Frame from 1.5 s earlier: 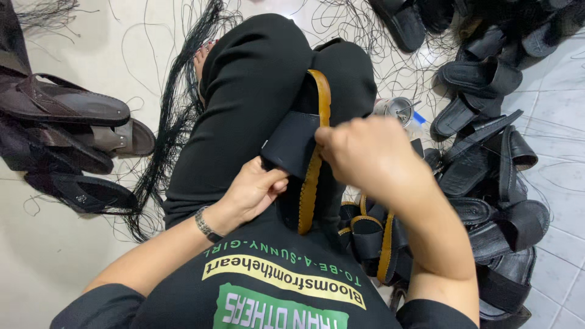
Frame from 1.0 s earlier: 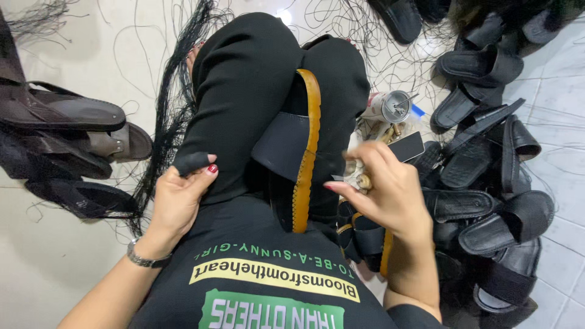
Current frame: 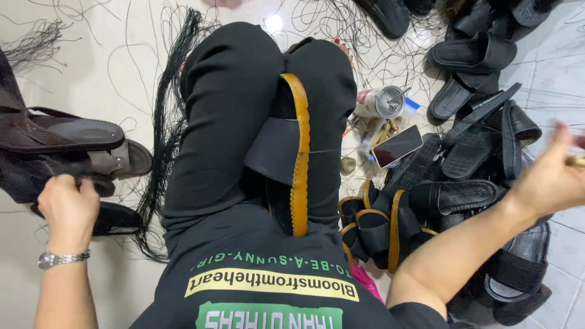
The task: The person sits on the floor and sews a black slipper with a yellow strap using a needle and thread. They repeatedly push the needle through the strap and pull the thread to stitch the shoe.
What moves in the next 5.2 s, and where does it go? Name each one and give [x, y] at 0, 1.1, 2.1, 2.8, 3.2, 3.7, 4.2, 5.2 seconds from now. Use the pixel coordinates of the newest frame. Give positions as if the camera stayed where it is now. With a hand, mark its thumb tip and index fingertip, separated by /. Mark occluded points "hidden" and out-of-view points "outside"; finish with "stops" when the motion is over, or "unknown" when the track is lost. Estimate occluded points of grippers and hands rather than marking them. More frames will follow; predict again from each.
black slipper with yellow sole: [288, 155] [288, 155] [288, 155] [287, 150] [292, 150] [288, 146] [284, 137] [283, 148]
wooden-handled sewing awl: [575, 161] [336, 166] [325, 149] [316, 152] [331, 155] [324, 143] [319, 143] [307, 144]
black sewing thread: [331, 151] [308, 148] [308, 147] hidden hidden hidden hidden [263, 183]
left hand: [91, 176]/[83, 176] [235, 180]/[233, 162] [165, 174]/[163, 203] [274, 194]/[262, 113] [301, 197]/[279, 128] [298, 182]/[269, 144] [277, 197]/[258, 178] [262, 181]/[260, 181]
right hand: [556, 127]/[555, 142] [307, 164]/[307, 138] [330, 161]/[320, 137] [340, 168]/[314, 143] [342, 177]/[315, 141] [324, 150]/[316, 131] [331, 117]/[319, 113] [316, 154]/[309, 145]

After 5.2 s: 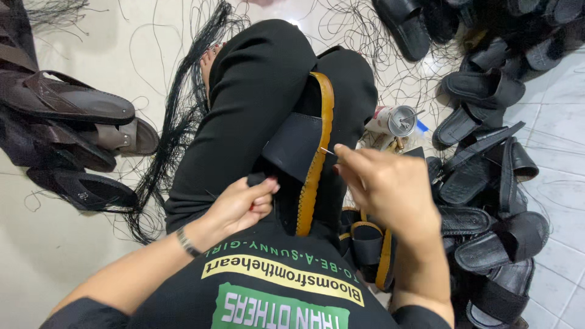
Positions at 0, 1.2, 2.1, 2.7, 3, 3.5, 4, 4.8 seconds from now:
wooden-handled sewing awl: [335, 155] [359, 166] [364, 167] [346, 158] [339, 159] [352, 161] [337, 158] [333, 158]
black sewing thread: [279, 186] [253, 163] [337, 151] [235, 166] hidden hidden hidden [279, 187]
left hand: [277, 184]/[276, 183] [238, 161]/[233, 146] [259, 210]/[272, 200] [191, 168]/[186, 186] [233, 151]/[178, 75] [305, 201]/[314, 120] [285, 185]/[265, 143] [275, 191]/[273, 192]
right hand: [342, 166]/[337, 156] [356, 172]/[352, 164] [341, 154]/[341, 159] [349, 169]/[339, 142] [354, 171]/[334, 147] [361, 184]/[336, 149] [353, 176]/[335, 150] [341, 167]/[333, 149]

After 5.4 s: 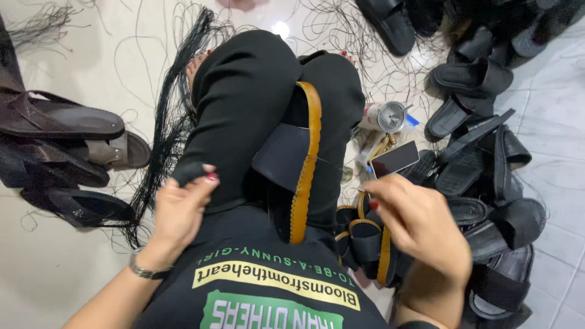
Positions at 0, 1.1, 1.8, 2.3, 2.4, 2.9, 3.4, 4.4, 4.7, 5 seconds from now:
wooden-handled sewing awl: [370, 178] [520, 180] [336, 168] [323, 155] [323, 156] [329, 155] [340, 165] [324, 158] [315, 152] [365, 182]
black sewing thread: [234, 172] [337, 162] [258, 195] hidden hidden hidden [242, 182] [261, 176] [257, 173] [253, 169]
left hand: [218, 182]/[213, 167] [174, 178]/[170, 162] [252, 220]/[226, 234] [212, 155]/[164, 89] [254, 182]/[222, 96] [301, 198]/[294, 118] [228, 193]/[229, 182] [262, 182]/[261, 178] [286, 179]/[285, 172] [247, 189]/[246, 177]
right hand: [376, 202]/[368, 185] [498, 162]/[529, 152] [309, 156]/[309, 159] [345, 169]/[323, 145] [347, 171]/[322, 147] [337, 175]/[316, 142] [337, 178]/[339, 150] [336, 171]/[322, 156] [331, 166]/[319, 155] [384, 210]/[357, 171]

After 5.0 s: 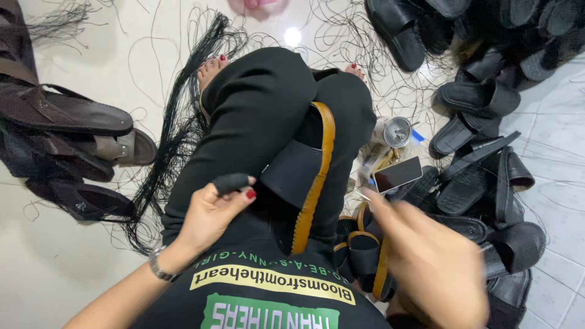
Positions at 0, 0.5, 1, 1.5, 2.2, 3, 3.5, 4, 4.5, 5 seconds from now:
black slipper with yellow sole: [304, 176] [304, 176] [304, 176] [304, 176] [306, 175] [306, 161] [306, 161] [306, 161] [304, 163] [302, 165]
wooden-handled sewing awl: [369, 199] [364, 204] [499, 194] [358, 184] [338, 139] [380, 185] [371, 184] [361, 184] [350, 183] [326, 175]
black sewing thread: [260, 176] [243, 174] [224, 169] [268, 200] hidden hidden hidden hidden hidden hidden
left hand: [251, 195]/[251, 183] [224, 171]/[221, 157] [111, 161]/[98, 157] [244, 223]/[239, 220] [219, 198]/[224, 206] [279, 207]/[278, 165] [237, 135]/[256, 133] [71, 27]/[43, 1] [318, 131]/[331, 89] [324, 135]/[285, 97]
right hand: [386, 229]/[362, 188] [337, 203]/[335, 204] [489, 169]/[482, 165] [329, 168]/[329, 171] [323, 128]/[335, 101] [365, 178]/[362, 152] [359, 192]/[357, 186] [375, 180]/[370, 160] [346, 193]/[330, 163] [332, 196]/[335, 165]

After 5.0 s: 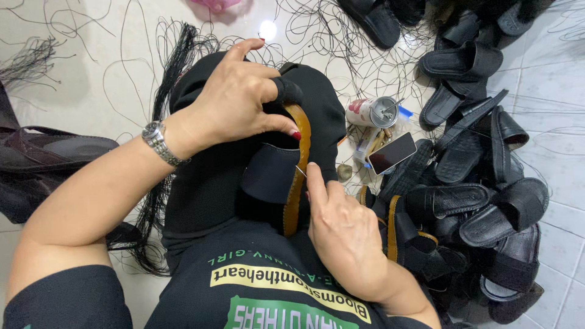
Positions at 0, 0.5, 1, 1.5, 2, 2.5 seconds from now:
black slipper with yellow sole: [282, 172] [286, 173] [286, 170] [284, 151] [288, 161] [286, 169]
wooden-handled sewing awl: [306, 178] [322, 185] [308, 181] [302, 191] [311, 197] [338, 190]
left hand: [298, 139]/[251, 109] [301, 140]/[294, 102] [290, 145]/[277, 93] [271, 147]/[280, 143] [286, 174]/[251, 149] [274, 148]/[272, 116]
right hand: [316, 198]/[313, 167] [330, 200]/[319, 178] [302, 190]/[310, 164] [293, 193]/[303, 174] [315, 215]/[315, 184] [311, 192]/[324, 172]

